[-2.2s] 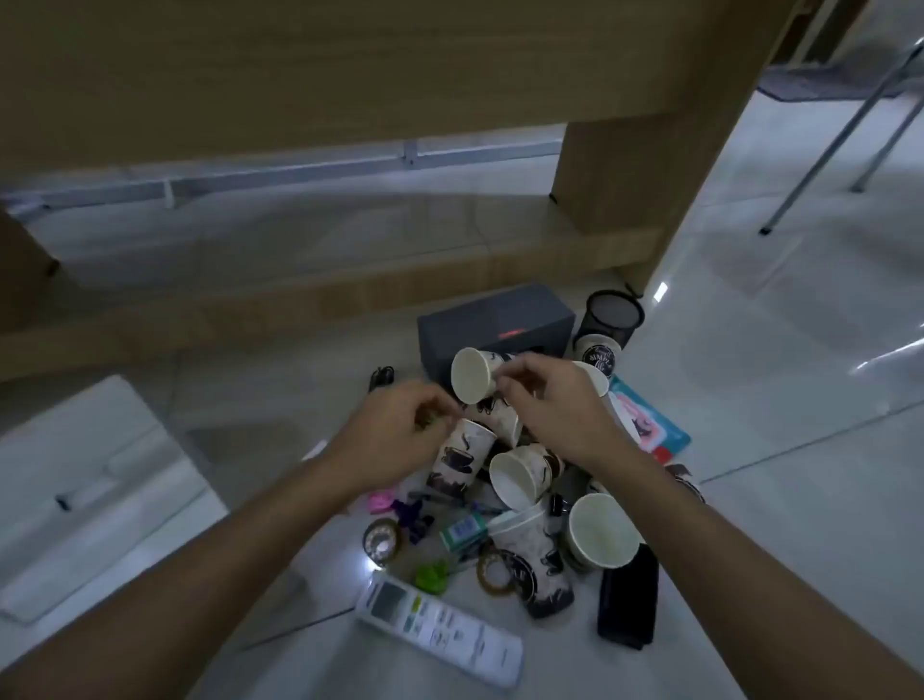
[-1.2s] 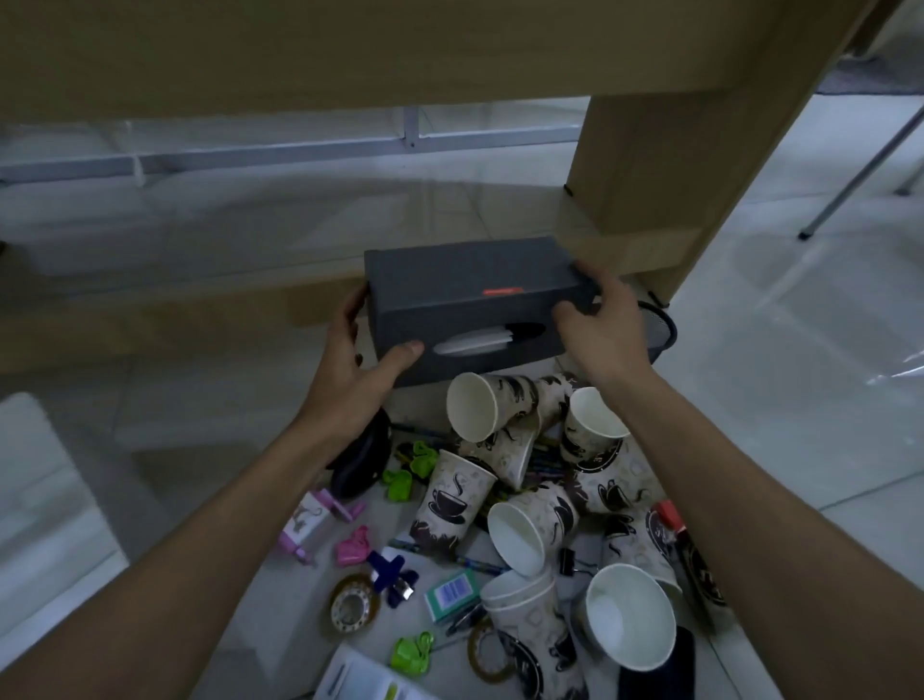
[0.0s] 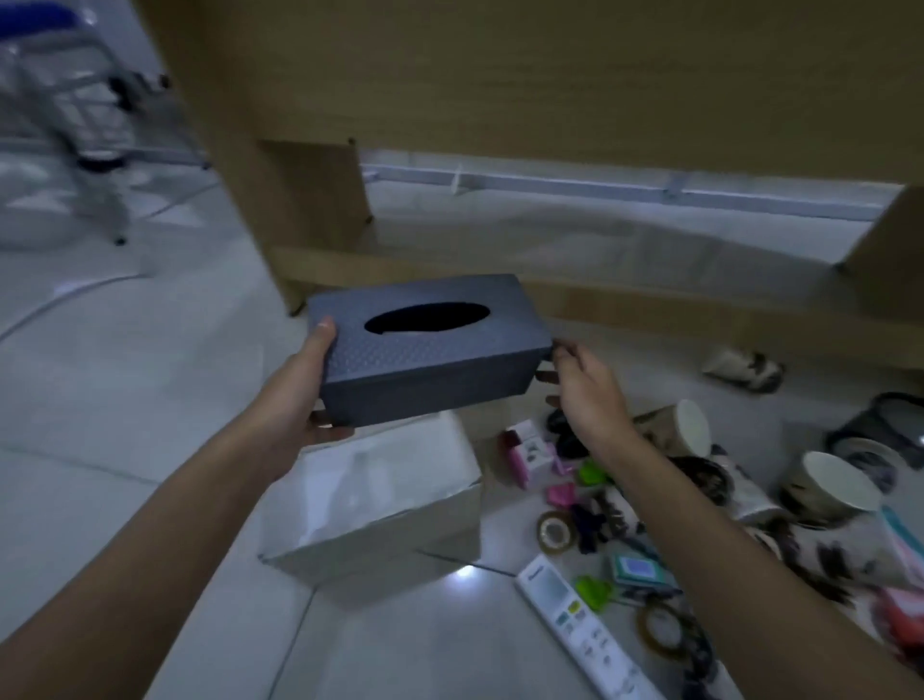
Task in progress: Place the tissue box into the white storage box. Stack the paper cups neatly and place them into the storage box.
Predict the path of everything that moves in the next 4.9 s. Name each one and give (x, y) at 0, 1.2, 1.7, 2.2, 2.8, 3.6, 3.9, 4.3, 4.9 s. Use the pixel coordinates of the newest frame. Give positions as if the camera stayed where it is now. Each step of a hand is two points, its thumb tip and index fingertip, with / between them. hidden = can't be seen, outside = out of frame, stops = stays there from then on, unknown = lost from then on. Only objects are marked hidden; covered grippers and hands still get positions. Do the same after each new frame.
dark gray tissue box: (427, 346) (364, 435) (332, 439) (312, 449) (319, 438) (400, 441) stops
paper cup with coffee print: (673, 430) (673, 430) (673, 430) (673, 430) (673, 430) (673, 430) (673, 430) (716, 499) (615, 418)
paper cup with coffee print: (829, 488) (829, 488) (829, 488) (829, 488) (829, 488) (829, 488) (829, 488) (825, 460) (715, 470)
left hand: (330, 313)/(348, 346) (401, 378)/(358, 362) (297, 420)/(291, 380) (242, 452)/(240, 426) (290, 428)/(292, 405) (660, 545)/(682, 547) (701, 513)/(730, 524) (745, 468)/(757, 443) (665, 431)/(636, 385)
right hand: (561, 344)/(539, 342) (422, 398)/(413, 400) (340, 441)/(373, 390) (311, 462)/(355, 394) (320, 460)/(356, 397) (703, 565)/(695, 551) (778, 508)/(769, 493) (839, 473)/(832, 467) (707, 488)/(736, 464)

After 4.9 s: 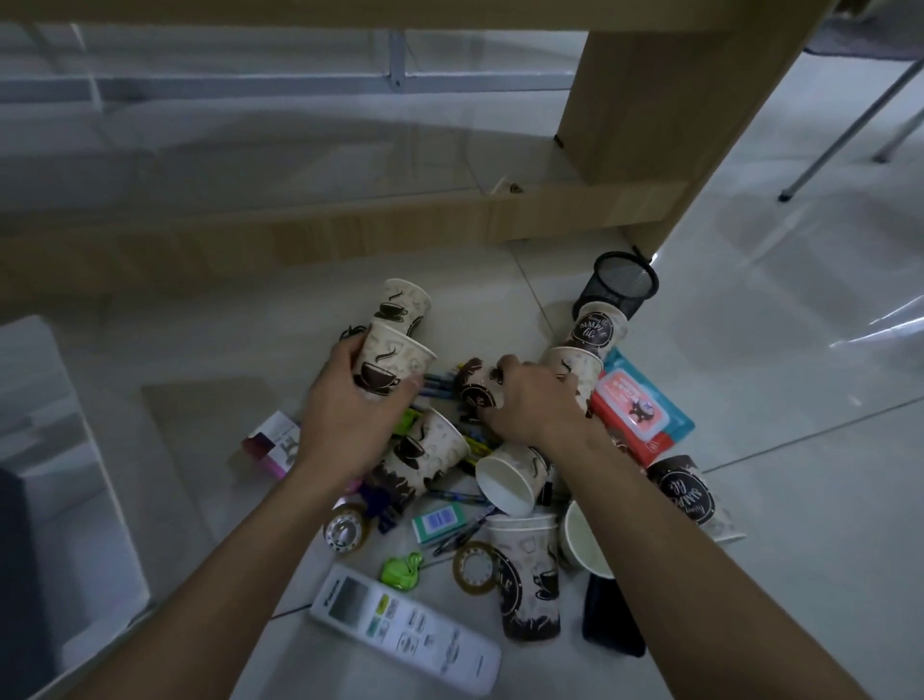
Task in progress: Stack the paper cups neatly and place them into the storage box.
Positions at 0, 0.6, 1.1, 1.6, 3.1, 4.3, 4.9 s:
paper cup with coffee print: (388, 362) (398, 395) (354, 418) (369, 381) (464, 407) (457, 425) (501, 466)
paper cup with coffee print: (484, 387) (433, 365) (380, 388) hidden hidden hidden hidden
paper cup with coffee print: (423, 450) (423, 450) (460, 343) (389, 348) hidden hidden hidden
paper cup with coffee print: (573, 372) (573, 372) (573, 372) (573, 372) (557, 382) hidden hidden
paper cup with coffee print: (514, 476) (514, 476) (514, 476) (514, 476) (514, 476) (548, 342) hidden
left hand: (415, 376)/(374, 332) (430, 419)/(395, 348) (377, 438)/(337, 383) (394, 402)/(352, 354) (482, 433)/(452, 381) (479, 453)/(441, 399) (518, 498)/(485, 438)
right hand: (481, 410)/(502, 371) (465, 376)/(452, 300) (488, 320)/(479, 332) (437, 313)/(439, 298) (595, 357)/(569, 340) (545, 333)/(582, 317) (586, 505)/(569, 441)

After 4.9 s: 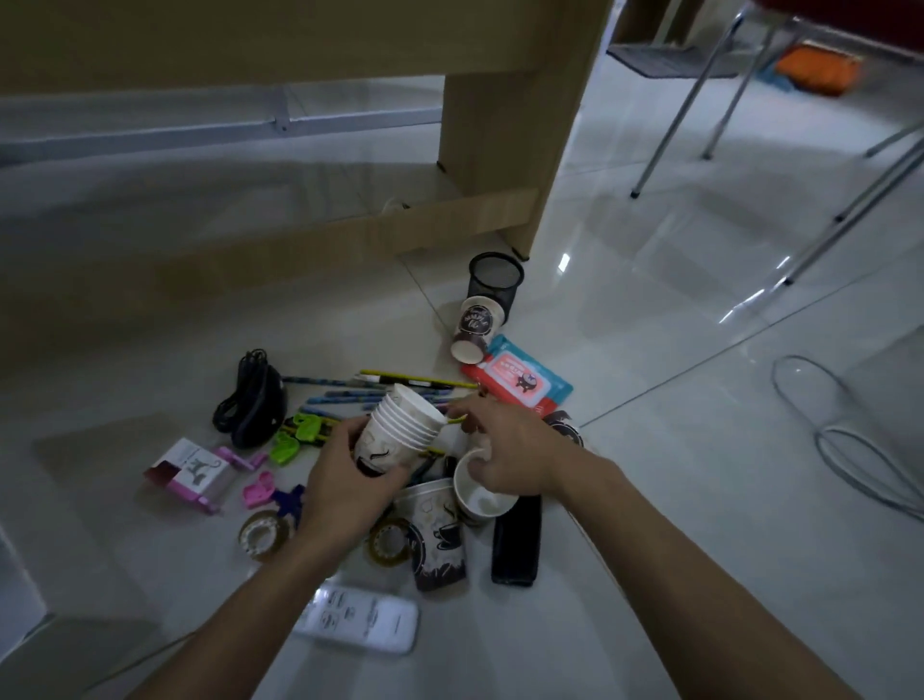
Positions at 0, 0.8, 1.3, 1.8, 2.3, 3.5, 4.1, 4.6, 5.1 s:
paper cup with coffee print: (388, 440) (379, 446) (352, 433) (385, 438) (416, 446) (469, 463) (440, 427) (418, 373) (385, 380)
paper cup with coffee print: (484, 486) (426, 388) hidden hidden hidden hidden hidden hidden hidden
paper cup with coffee print: (433, 534) (433, 534) (433, 522) (423, 371) hidden hidden hidden hidden hidden
paper cup with coffee print: (563, 430) (563, 430) (563, 430) (563, 430) hidden (561, 445) (479, 386) hidden hidden
paper cup with coffee print: (475, 328) (475, 328) (475, 328) (475, 328) (475, 328) (475, 328) (475, 328) (479, 317) (481, 285)
left hand: (410, 466)/(376, 422) (402, 480)/(369, 424) (385, 457)/(337, 417) (414, 464)/(372, 421) (445, 477)/(392, 388) (470, 505)/(463, 407) (446, 471)/(431, 384) (435, 401)/(405, 342) (400, 417)/(380, 348)
right hand: (469, 460)/(451, 411) (456, 366)/(438, 356) (421, 494)/(414, 483) (449, 372)/(447, 374) (498, 441)/(480, 383) (544, 472)/(581, 444) (503, 426)/(457, 349) (461, 321)/(505, 334) (462, 297)/(497, 289)

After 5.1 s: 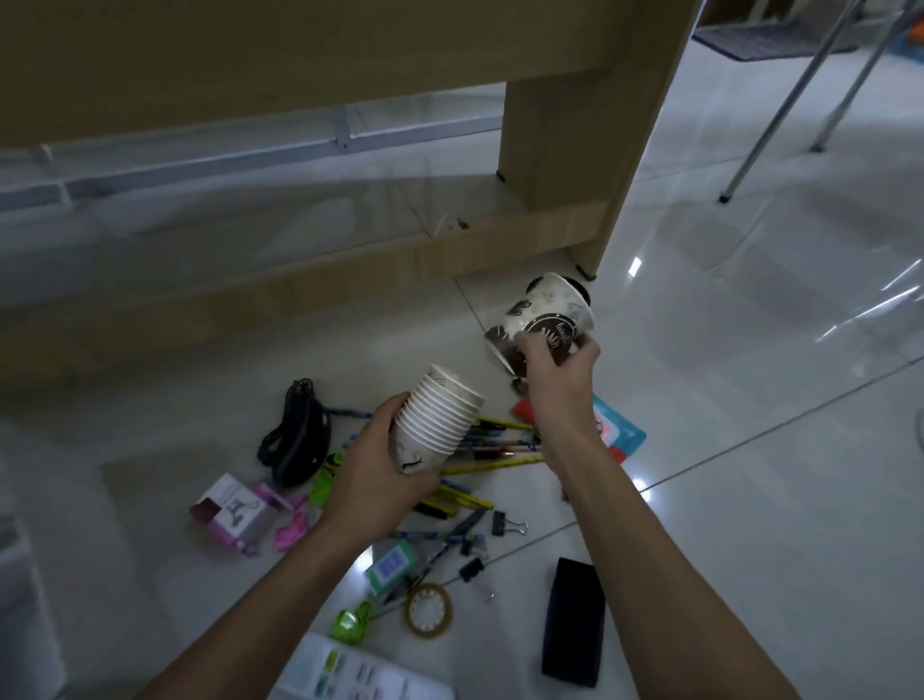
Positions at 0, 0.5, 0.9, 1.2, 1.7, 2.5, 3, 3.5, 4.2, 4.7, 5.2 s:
paper cup with coffee print: (429, 432) (403, 386) (401, 334) (411, 328) (409, 366) (343, 404) (93, 453) outside (54, 613) (49, 613) (47, 613)
paper cup with coffee print: (541, 326) (423, 288) (409, 277) hidden hidden hidden hidden hidden hidden hidden hidden
paper cup with coffee print: (450, 225) (450, 225) (450, 225) (450, 225) (460, 243) (343, 332) hidden hidden hidden hidden hidden
left hand: (443, 474)/(425, 395) (413, 414)/(388, 340) (413, 355)/(378, 293) (419, 342)/(387, 279) (417, 371)/(386, 312) (354, 432)/(311, 357) outside outside outside outside outside
right hand: (518, 342)/(560, 328) (416, 318)/(445, 241) (441, 249)/(434, 255) (428, 207)/(420, 195) (441, 223)/(451, 218) (339, 342)/(339, 307) (7, 470)/(111, 344) outside outside outside outside

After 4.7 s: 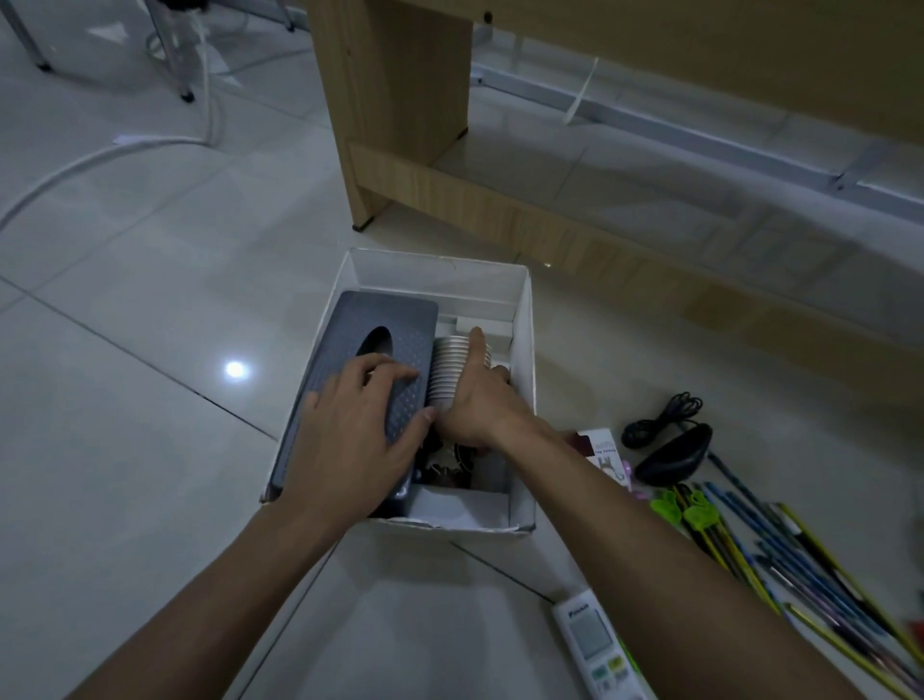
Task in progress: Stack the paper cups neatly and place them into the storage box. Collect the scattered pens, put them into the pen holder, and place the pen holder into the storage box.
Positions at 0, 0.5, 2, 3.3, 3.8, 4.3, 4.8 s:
blue patterned pencil: (738, 622) (738, 622) (738, 622) (738, 622) (738, 622) (738, 622) (713, 585)
left hand: (427, 411)/(411, 371) (426, 410)/(413, 370) (667, 613)/(691, 620) (886, 609)/(910, 617) outside (735, 686)/outside (705, 625)/(733, 634)
right hand: (422, 420)/(481, 322) (421, 432)/(485, 322) (728, 667)/(715, 650) outside outside outside (764, 632)/(751, 611)

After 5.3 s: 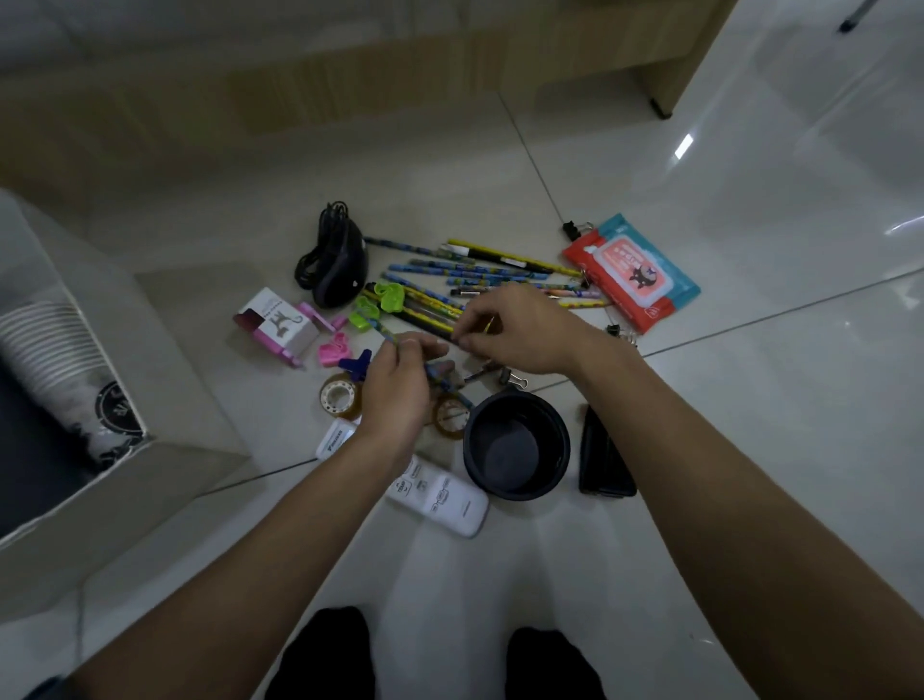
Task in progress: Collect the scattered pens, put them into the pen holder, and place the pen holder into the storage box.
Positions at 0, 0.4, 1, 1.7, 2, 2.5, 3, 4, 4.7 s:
blue patterned pencil: (422, 364) (394, 387) (398, 387) (393, 378) (385, 381) (454, 319) (524, 383) stops
gray pen: (481, 372) (450, 344) (381, 337) (357, 320) (379, 291) (431, 218) (528, 421) stops
black pen: (423, 325) (423, 325) (419, 337) (391, 363) (373, 360) (426, 257) (523, 417) stops
yellow patterned pencil: (441, 324) (441, 324) (433, 328) (426, 331) (433, 316) (441, 308) (478, 439) stops
pen with pale barrel: hidden hidden hidden hidden hidden hidden (398, 287) (594, 317) (598, 356)
yellow pencil: hidden hidden hidden (506, 333) (506, 333) (506, 333) (506, 333) (506, 333) (600, 340)
left hand: (406, 338)/(432, 343) (409, 337)/(411, 348) (392, 319)/(404, 343) (369, 308)/(394, 329) (386, 305)/(391, 324) (450, 239)/(479, 296) (428, 276)/(516, 286) (510, 280)/(511, 283) (477, 307)/(485, 298)
right hand: (462, 347)/(456, 345) (482, 344)/(478, 338) (441, 343)/(443, 326) (443, 347)/(454, 335) (462, 337)/(483, 333) (530, 297)/(515, 302) (546, 326)/(532, 321) (569, 298)/(550, 289) (622, 287)/(596, 311)

